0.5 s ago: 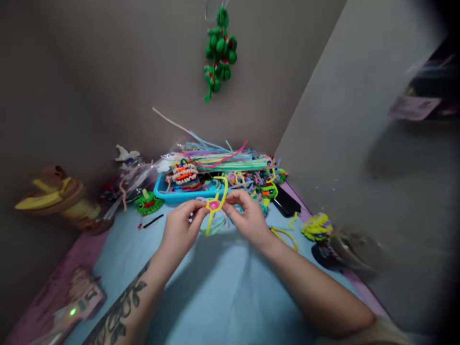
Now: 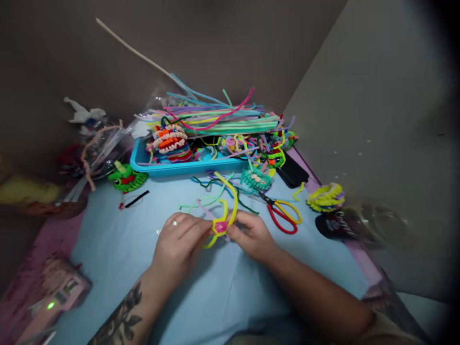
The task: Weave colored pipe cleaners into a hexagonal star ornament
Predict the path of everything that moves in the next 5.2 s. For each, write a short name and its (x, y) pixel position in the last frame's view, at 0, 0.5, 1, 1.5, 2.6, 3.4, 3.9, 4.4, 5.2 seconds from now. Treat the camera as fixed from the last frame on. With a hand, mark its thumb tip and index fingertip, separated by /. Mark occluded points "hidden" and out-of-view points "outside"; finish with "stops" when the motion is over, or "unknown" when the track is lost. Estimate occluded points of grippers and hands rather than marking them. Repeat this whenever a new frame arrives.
yellow and pink pipe cleaner star ornament: (221, 227) (230, 205) (216, 212) (225, 208) (213, 224) (210, 225) (209, 223) (218, 216) (214, 226)
left hand: (208, 230)/(215, 226) (204, 218)/(198, 205) (205, 217)/(196, 198) (217, 223)/(210, 208) (210, 226)/(198, 212) (199, 220)/(192, 204) (205, 221)/(194, 207) (190, 212)/(189, 207) (204, 223)/(206, 223)
right hand: (224, 226)/(223, 231) (236, 214)/(227, 219) (224, 224)/(215, 221) (225, 220)/(222, 219) (231, 207)/(229, 200) (233, 208)/(233, 200) (237, 206)/(233, 200) (230, 216)/(227, 218) (217, 227)/(220, 226)

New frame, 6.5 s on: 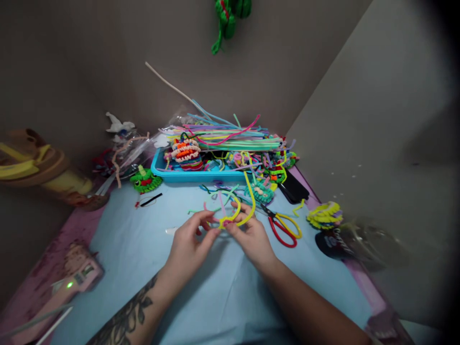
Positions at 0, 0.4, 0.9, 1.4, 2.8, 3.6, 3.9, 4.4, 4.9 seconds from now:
yellow and pink pipe cleaner star ornament: (224, 223) (215, 218) (212, 222) (214, 223) (217, 225) (198, 210) (207, 216) (218, 225) (221, 227)
left hand: (217, 228)/(214, 216) (215, 221)/(209, 217) (218, 224)/(207, 219) (217, 228)/(210, 218) (215, 228)/(214, 221) (204, 214)/(195, 210) (212, 220)/(203, 214) (223, 228)/(218, 222) (224, 231)/(220, 226)
right hand: (224, 222)/(227, 225) (238, 216)/(229, 214) (237, 219)/(238, 213) (255, 208)/(247, 204) (234, 222)/(238, 221) (220, 238)/(221, 230) (233, 225)/(228, 221) (231, 228)/(229, 225) (231, 229)/(227, 226)

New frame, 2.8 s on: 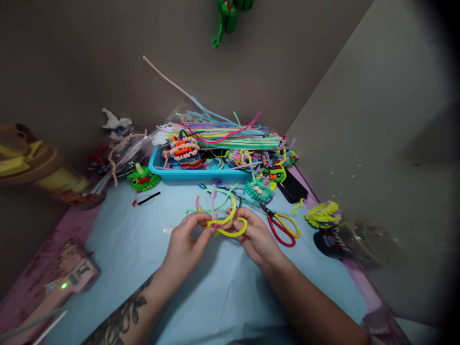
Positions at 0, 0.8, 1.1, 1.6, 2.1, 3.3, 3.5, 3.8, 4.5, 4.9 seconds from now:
yellow and pink pipe cleaner star ornament: (216, 224) (196, 210) (206, 216) (217, 224) (220, 227) (193, 209) (193, 209) (191, 210) (186, 206) (202, 214)
left hand: (214, 227)/(213, 221) (203, 214)/(194, 210) (211, 220)/(201, 213) (223, 228)/(217, 221) (224, 231)/(219, 225) (201, 210)/(195, 207) (203, 213)/(195, 207) (201, 211)/(196, 208) (197, 207)/(192, 206) (206, 214)/(207, 216)
right hand: (233, 222)/(237, 220) (219, 237)/(220, 229) (233, 225)/(228, 221) (230, 228)/(228, 224) (231, 229)/(227, 225) (218, 235)/(219, 230) (221, 232)/(219, 232) (222, 232)/(219, 234) (234, 265)/(227, 265) (239, 229)/(233, 227)

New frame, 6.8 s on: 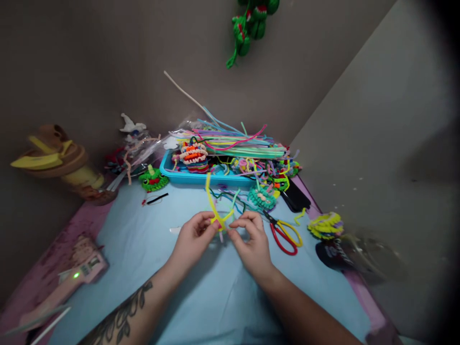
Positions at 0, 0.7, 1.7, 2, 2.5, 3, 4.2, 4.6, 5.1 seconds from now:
yellow and pink pipe cleaner star ornament: (218, 224) (226, 229) (226, 231) (235, 225) (224, 224) (220, 225) (219, 226) (220, 226) (210, 217)
left hand: (223, 225)/(220, 219) (230, 232)/(223, 225) (222, 229)/(219, 215) (217, 226)/(216, 219) (226, 234)/(222, 218) (224, 229)/(219, 221) (218, 228)/(219, 221) (219, 228)/(219, 221) (217, 220)/(208, 213)
right hand: (231, 229)/(230, 228) (230, 229)/(231, 235) (233, 226)/(233, 234) (242, 219)/(238, 228) (231, 224)/(231, 233) (245, 217)/(244, 215) (237, 224)/(241, 219) (235, 227)/(240, 222) (226, 234)/(231, 226)

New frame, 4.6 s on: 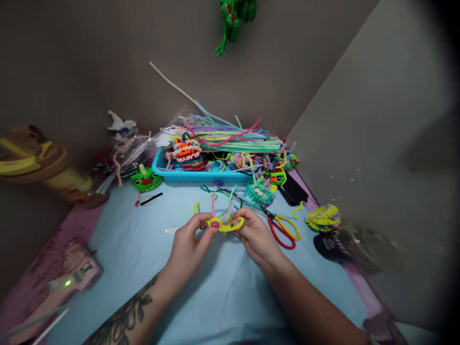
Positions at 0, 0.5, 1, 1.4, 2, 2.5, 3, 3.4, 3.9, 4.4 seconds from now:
yellow and pink pipe cleaner star ornament: (216, 225) (205, 217) (192, 209) (205, 216) (219, 225) (222, 227) (223, 228) (213, 220) (218, 228) (215, 224)
left hand: (215, 227)/(215, 220) (212, 219)/(203, 212) (201, 210)/(194, 207) (212, 218)/(205, 214) (221, 225)/(218, 223) (224, 229)/(222, 226) (225, 231)/(222, 227) (218, 220)/(210, 219) (220, 227)/(215, 227) (219, 224)/(211, 222)
right hand: (231, 225)/(236, 220) (222, 233)/(228, 224) (218, 253)/(205, 227) (231, 230)/(223, 223) (229, 226)/(228, 229) (228, 226)/(226, 230) (227, 228)/(230, 233) (223, 239)/(214, 239) (226, 231)/(227, 237) (227, 228)/(224, 229)

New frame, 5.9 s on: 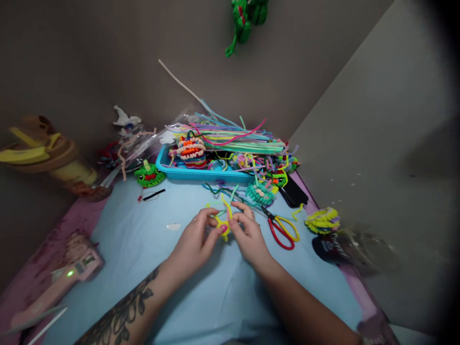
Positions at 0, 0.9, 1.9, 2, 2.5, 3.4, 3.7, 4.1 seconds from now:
yellow and pink pipe cleaner star ornament: (224, 228) (220, 222) (217, 222) (219, 222) (218, 223) (211, 216) (209, 213) (206, 212)
left hand: (220, 227)/(218, 213) (220, 224)/(217, 219) (221, 225)/(218, 216) (220, 226)/(218, 216) (217, 227)/(217, 216) (217, 218)/(208, 208) (215, 216)/(206, 207) (213, 214)/(203, 207)
right hand: (231, 219)/(229, 227) (229, 217)/(228, 227) (248, 218)/(240, 216) (247, 222)/(241, 221) (235, 222)/(237, 219) (230, 219)/(237, 214) (231, 220)/(235, 216) (226, 230)/(231, 235)

